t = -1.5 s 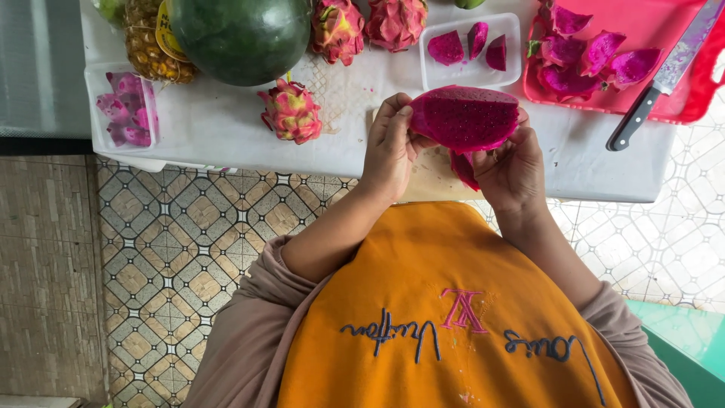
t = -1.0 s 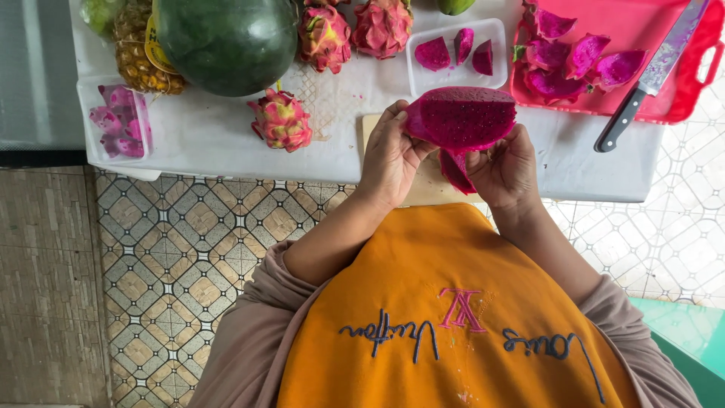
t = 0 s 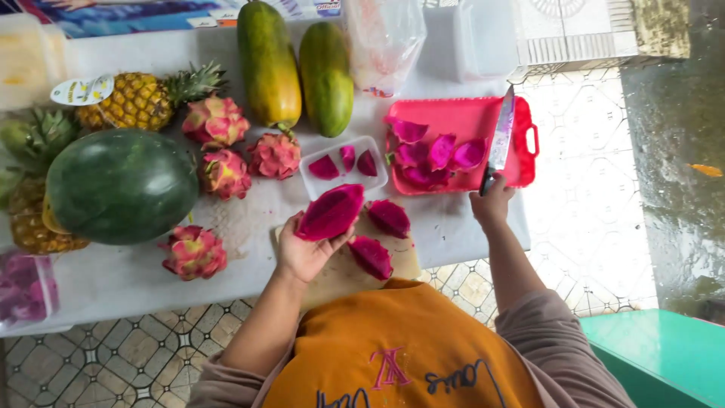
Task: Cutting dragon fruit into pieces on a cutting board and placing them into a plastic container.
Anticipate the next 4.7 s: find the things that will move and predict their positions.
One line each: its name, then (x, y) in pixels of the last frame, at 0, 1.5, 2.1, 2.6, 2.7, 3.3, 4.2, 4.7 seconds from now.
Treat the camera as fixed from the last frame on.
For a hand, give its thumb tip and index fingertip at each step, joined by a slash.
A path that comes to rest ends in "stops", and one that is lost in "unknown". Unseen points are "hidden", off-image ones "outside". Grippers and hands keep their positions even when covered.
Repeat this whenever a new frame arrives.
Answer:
black-handled kitchen knife: (500, 142) (397, 231) (405, 226) (388, 230) (392, 235) (412, 241) (391, 235) (397, 223)
dragon fruit wedge with peel: (331, 212) (332, 194) (320, 196) (324, 191) (327, 190) (321, 187) (322, 186) (323, 181)
left hand: (305, 211)/(324, 207) (307, 194)/(319, 188) (295, 197)/(309, 194) (297, 194)/(309, 190) (300, 193)/(312, 189) (294, 193)/(310, 184) (293, 186)/(310, 181) (302, 169)/(299, 166)
right hand: (473, 196)/(494, 177) (427, 265)/(428, 249) (439, 262)/(436, 249) (432, 266)/(429, 250) (428, 265)/(424, 250) (460, 272)/(450, 246) (433, 269)/(430, 242) (435, 250)/(429, 228)

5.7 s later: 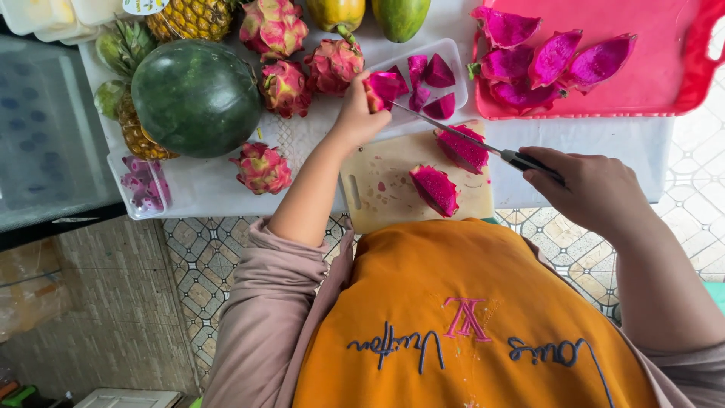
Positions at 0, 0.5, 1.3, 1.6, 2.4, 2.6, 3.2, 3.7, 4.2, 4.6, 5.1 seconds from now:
black-handled kitchen knife: (476, 142) (463, 152) (465, 153) (472, 154) (481, 153) (482, 155) (541, 150) (712, 162) (640, 138) (672, 49) (485, 153)
dragon fruit wedge with peel: (384, 88) (366, 92) (373, 100) (379, 106) (383, 107) (383, 107) (359, 105) (617, 59) (606, 74) stops
left hand: (385, 114)/(368, 72) (365, 115)/(350, 74) (366, 121)/(361, 86) (377, 122)/(372, 90) (380, 121)/(377, 85) (380, 122)/(380, 90) (349, 105)/(355, 82) (622, 87)/(573, 29) (365, 115)/(357, 106) (370, 126)/(362, 110) (416, 167)/(427, 164)
right hand: (534, 176)/(527, 151) (531, 187)/(525, 157) (518, 180)/(514, 154) (521, 181)/(519, 152) (521, 183)/(516, 157) (521, 185)/(516, 159) (566, 182)/(565, 158) (698, 234)/(682, 227) (633, 154)/(645, 153) (643, 120)/(667, 111) (494, 227)/(500, 218)

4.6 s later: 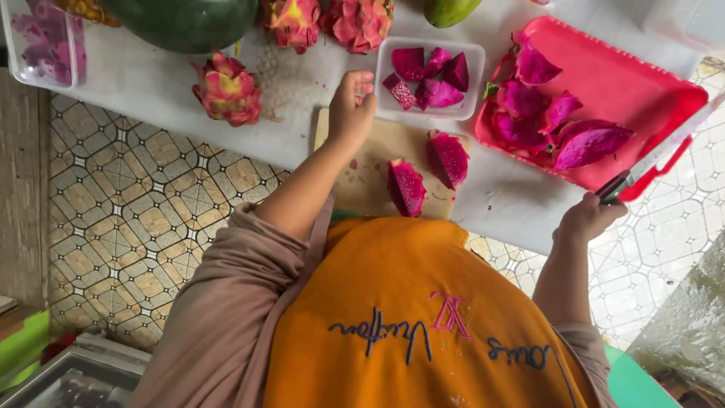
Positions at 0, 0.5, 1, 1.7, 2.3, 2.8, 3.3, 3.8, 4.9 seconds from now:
black-handled kitchen knife: (657, 153) (492, 181) (410, 193) (363, 196) (264, 175) stops
dragon fruit wedge with peel: (406, 187) (408, 189) (376, 156) (308, 164) (337, 185) (344, 186) (343, 186) (342, 186) (341, 194)
left hand: (370, 97)/(369, 76) (397, 158)/(407, 159) (346, 150)/(353, 139) (276, 158)/(289, 147) (299, 173)/(316, 156) (292, 171)/(314, 156) (293, 166)/(323, 155) (299, 159)/(325, 148) (305, 157)/(329, 164)
right hand: (590, 195)/(609, 196) (447, 243)/(456, 237) (418, 232)/(430, 220) (405, 227)/(421, 219) (385, 190)/(380, 174) (407, 188)/(407, 177) (404, 191)/(405, 179) (396, 198)/(396, 188) (387, 214)/(393, 191)

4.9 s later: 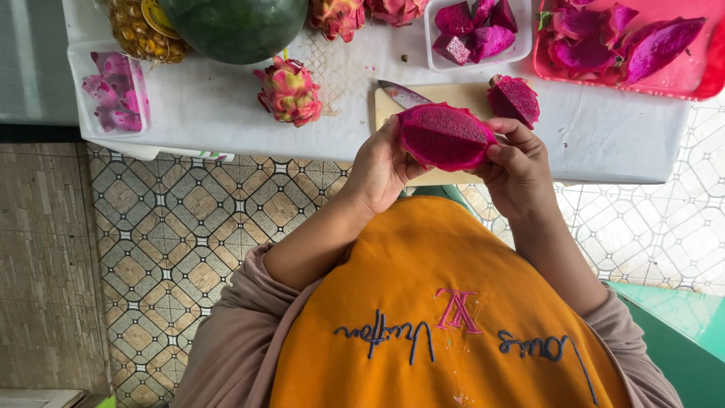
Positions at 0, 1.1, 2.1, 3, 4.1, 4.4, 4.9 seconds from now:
black-handled kitchen knife: (406, 97) (454, 127) (549, 96) (577, 86) (581, 67) (646, 42) (623, 7)
dragon fruit wedge with peel: (445, 136) (404, 123) (452, 47) (439, 50) (394, 61) (375, 80) (367, 103)
left hand: (392, 117)/(417, 118) (367, 109)/(392, 118) (421, 33)/(436, 29) (411, 34)/(419, 39) (361, 58)/(371, 62) (344, 86)/(359, 82) (336, 111)/(357, 103)
right hand: (491, 149)/(489, 126) (479, 164)/(480, 141) (550, 178)/(555, 159) (558, 162)/(553, 150) (565, 149)/(568, 131) (641, 121)/(657, 106) (646, 33)/(657, 34)

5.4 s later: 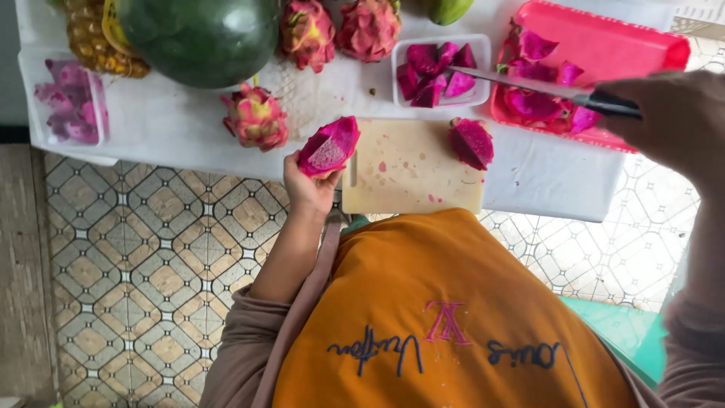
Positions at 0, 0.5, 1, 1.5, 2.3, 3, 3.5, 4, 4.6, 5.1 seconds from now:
black-handled kitchen knife: (544, 87) (537, 125) (532, 106) (447, 148) (432, 124) (427, 118) (443, 128) (540, 159) (646, 107) (652, 92)
dragon fruit wedge with peel: (328, 146) (353, 128) (344, 129) (332, 132) (315, 133) (308, 128) (308, 132) (319, 128) (423, 115) (418, 126)
left hand: (294, 157)/(320, 149) (305, 134)/(331, 130) (301, 134)/(328, 129) (302, 131)/(324, 131) (288, 130)/(308, 132) (284, 126)/(304, 128) (282, 130)/(301, 130) (288, 128)/(315, 127) (355, 111)/(369, 121) (363, 122)/(383, 124)
right hand: (599, 111)/(596, 97) (561, 137)/(560, 145) (563, 150)/(567, 153) (463, 187)/(463, 153) (443, 174)/(447, 143) (438, 171)/(440, 142) (460, 158)/(453, 147) (555, 199)/(554, 173) (593, 159)/(630, 137) (611, 145)/(659, 121)

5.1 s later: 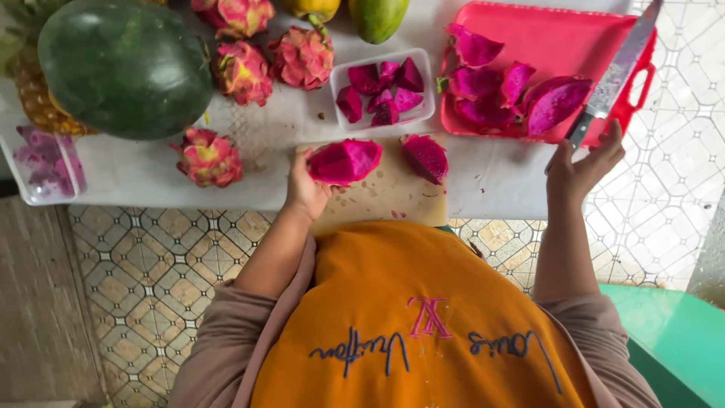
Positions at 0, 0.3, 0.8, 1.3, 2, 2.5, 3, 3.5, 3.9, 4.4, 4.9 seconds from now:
dragon fruit wedge with peel: (343, 162) (354, 178) (329, 184) stops
clear plastic lid: hidden hidden hidden hidden (403, 88) (372, 92) (373, 93) (374, 91) (379, 95) (390, 90) (388, 91)
left hand: (310, 150)/(332, 148) (323, 157)/(349, 161) (269, 176)/(278, 164) (270, 182)/(278, 173) (328, 112)/(320, 102) (336, 117)/(323, 103) (339, 114)/(328, 98) (347, 107)/(327, 95) (336, 101)/(342, 99) stops
right hand: (570, 148)/(615, 121) (531, 122)/(558, 90) outside outside (441, 143)/(421, 65) (401, 135)/(356, 93) (402, 136)/(359, 85) (405, 129)/(351, 81) (399, 70)/(373, 38) (450, 56)/(442, 44) (435, 63)/(433, 51)

